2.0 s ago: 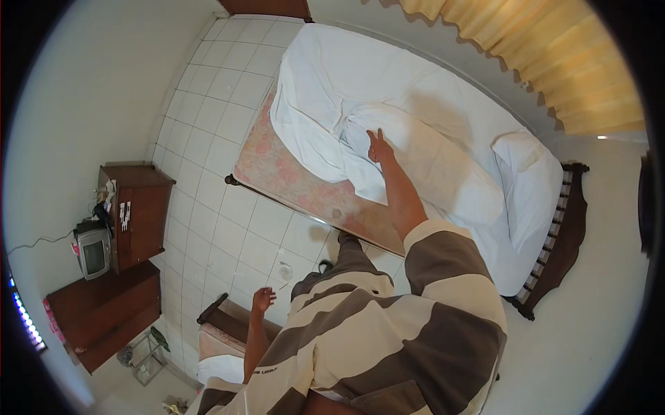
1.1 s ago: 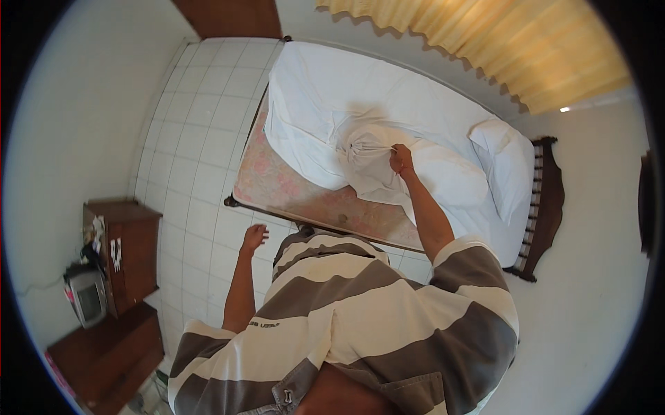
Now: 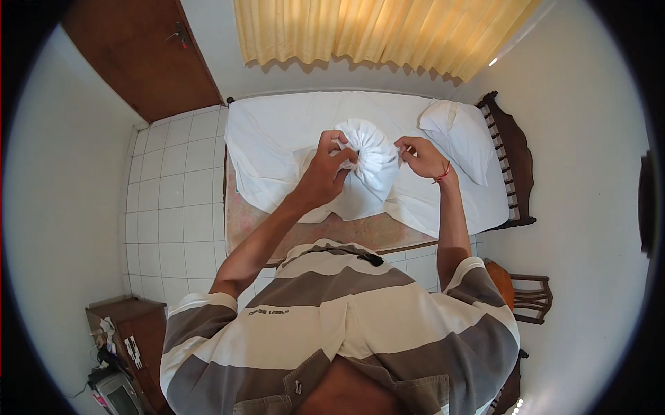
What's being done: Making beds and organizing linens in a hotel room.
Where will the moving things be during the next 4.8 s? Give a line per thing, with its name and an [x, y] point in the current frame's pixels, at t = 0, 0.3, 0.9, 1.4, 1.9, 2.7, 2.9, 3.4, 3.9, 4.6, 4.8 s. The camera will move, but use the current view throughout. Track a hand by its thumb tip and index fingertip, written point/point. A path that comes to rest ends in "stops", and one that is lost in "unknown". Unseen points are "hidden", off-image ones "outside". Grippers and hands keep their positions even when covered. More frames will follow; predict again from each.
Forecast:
white drawstring bolster cover: [366, 168] [367, 179] [366, 178] [368, 176] [385, 177] [378, 193] [372, 194] [373, 192] [374, 184] [373, 186] [383, 188]
left hand: [346, 170]/[354, 163] [352, 170]/[359, 162] [354, 170]/[358, 158] [356, 173]/[361, 161] [371, 176]/[377, 153] [369, 154]/[375, 158] [366, 148]/[372, 154] [367, 142]/[377, 147] [347, 123]/[350, 123] [367, 121]/[370, 136] [339, 136]/[344, 144]
right hand: [402, 153]/[395, 152] [373, 156]/[367, 154] [372, 159]/[370, 157] [378, 155]/[379, 156] [397, 141]/[395, 131] [385, 151]/[380, 143] [375, 167]/[375, 155] [388, 161]/[385, 154] [387, 175]/[396, 147] [390, 166]/[387, 167] [411, 160]/[405, 162]

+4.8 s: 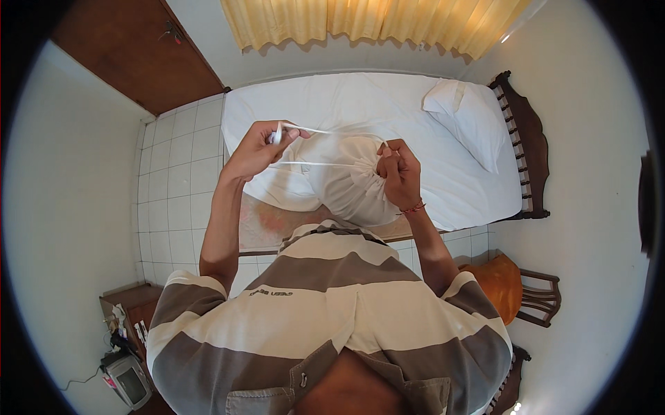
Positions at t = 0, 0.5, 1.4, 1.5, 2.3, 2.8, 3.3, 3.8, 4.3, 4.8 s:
white drawstring bolster cover: [353, 183] [350, 186] [378, 157] [378, 151] [383, 211] [384, 232] [412, 234] [449, 210] [387, 181] [239, 165]
beige bolster pillow: hidden hidden [389, 116] [379, 101] [401, 183] hidden hidden hidden hidden [433, 165]
left hand: [295, 130]/[304, 138] [324, 156]/[326, 135] [309, 85]/[289, 94] [291, 67]/[273, 82] [397, 138]/[429, 132] [470, 192]/[487, 188] [457, 227]/[485, 199] [303, 158]/[311, 169] [215, 156]/[217, 162] [76, 172]/[81, 184]
right hand: [385, 150]/[380, 153] [369, 152]/[364, 145] [470, 133]/[468, 137] [473, 131]/[473, 135] [407, 219]/[408, 197] [424, 226]/[440, 205] [480, 239]/[490, 224] [507, 291]/[525, 272] [529, 205]/[536, 187] [536, 156]/[543, 153]

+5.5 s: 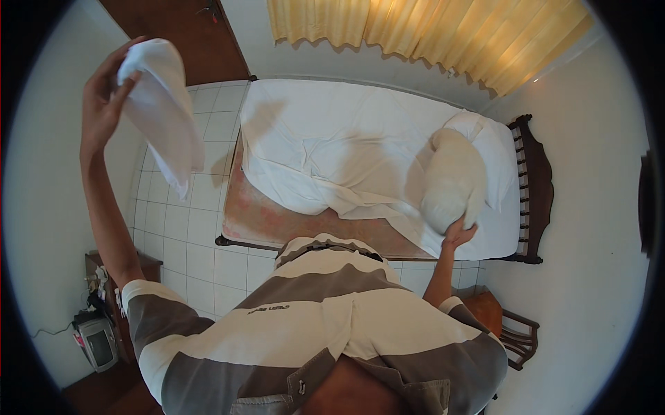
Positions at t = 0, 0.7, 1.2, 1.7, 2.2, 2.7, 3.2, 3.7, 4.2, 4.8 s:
white drawstring bolster cover: [166, 112] [315, 189] [294, 195] [295, 191] [291, 190] [295, 186] [299, 185] [297, 188] stops
beige bolster pillow: [454, 181] [416, 195] stops
left hand: [137, 69]/[141, 43] [319, 194]/[338, 174] [302, 195]/[305, 186] [298, 173]/[292, 164] [294, 176]/[295, 161] [298, 175]/[297, 157] [300, 170]/[301, 153] [298, 171]/[302, 158] stops
right hand: [466, 212]/[472, 219] [340, 182]/[334, 174] [327, 178]/[325, 165] [326, 167]/[331, 154] [309, 191]/[307, 184] [310, 178]/[311, 171] [311, 173]/[312, 168] [313, 182]/[312, 174] [312, 183]/[308, 175] [314, 183]/[313, 171]

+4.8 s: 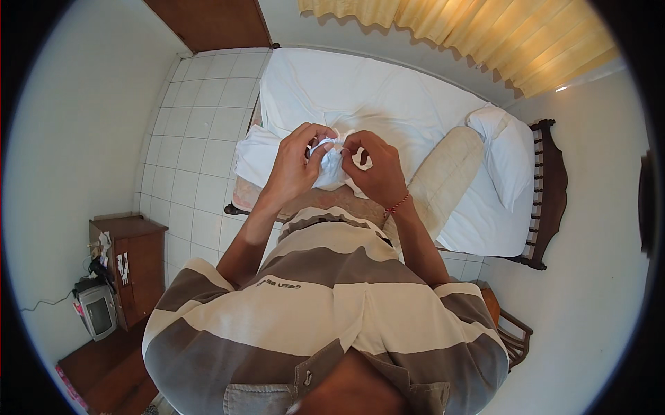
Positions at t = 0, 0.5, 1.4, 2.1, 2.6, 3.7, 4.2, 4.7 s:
white drawstring bolster cover: [324, 166] [308, 161] [320, 167] [321, 164] [322, 166] [299, 183] [296, 169] [317, 136]
left hand: [328, 144]/[331, 137] [303, 133]/[315, 133] [324, 139]/[336, 134] [316, 139]/[329, 134] [325, 142]/[330, 133] [336, 165]/[335, 161] [305, 138]/[301, 126] [286, 115]/[283, 101]
right hand: [345, 160]/[345, 147] [377, 154]/[373, 148] [337, 156]/[333, 146] [372, 131]/[369, 123] [345, 147]/[351, 143] [347, 175]/[349, 157] [381, 172]/[381, 150] [399, 94]/[409, 95]

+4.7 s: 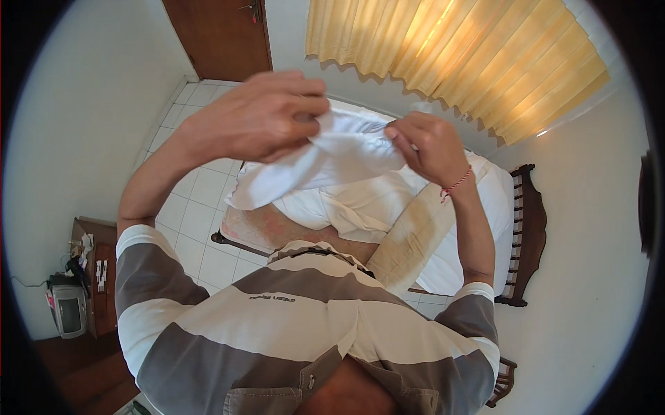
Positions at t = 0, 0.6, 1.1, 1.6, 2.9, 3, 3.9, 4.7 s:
white drawstring bolster cover: [320, 164] [329, 106] [359, 103] [389, 102] [416, 59] [410, 58] [357, 133] [335, 186]
left hand: [299, 142]/[299, 130] [245, 27]/[241, 17] outside outside unknown
right hand: [389, 135]/[397, 137] [464, 88]/[475, 89] [506, 53]/[509, 51] [555, 34]/[557, 39] [595, 46]/[590, 38] [594, 39]/[589, 32] [447, 67]/[444, 63] [362, 233]/[361, 230]

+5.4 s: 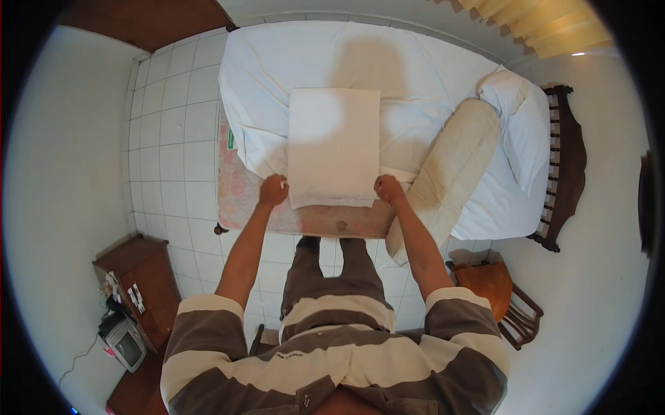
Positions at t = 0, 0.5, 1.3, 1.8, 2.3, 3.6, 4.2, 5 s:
white drawstring bolster cover: [334, 147] [333, 148] [333, 147] [333, 149] [309, 188] [291, 243] [269, 304] [270, 196]
left hand: [286, 184]/[284, 180] [297, 102]/[286, 92] [299, 95]/[297, 94] [281, 101]/[282, 102] [232, 146]/[228, 120] [187, 227]/[181, 213] [202, 315]/[198, 312] [207, 176]/[206, 173]
right hand: [375, 186]/[376, 185] [373, 98]/[380, 88] [372, 102]/[373, 99] [399, 101]/[394, 103] [420, 158]/[420, 139] [374, 171]/[373, 158] [375, 281]/[369, 276] [317, 139]/[314, 136]

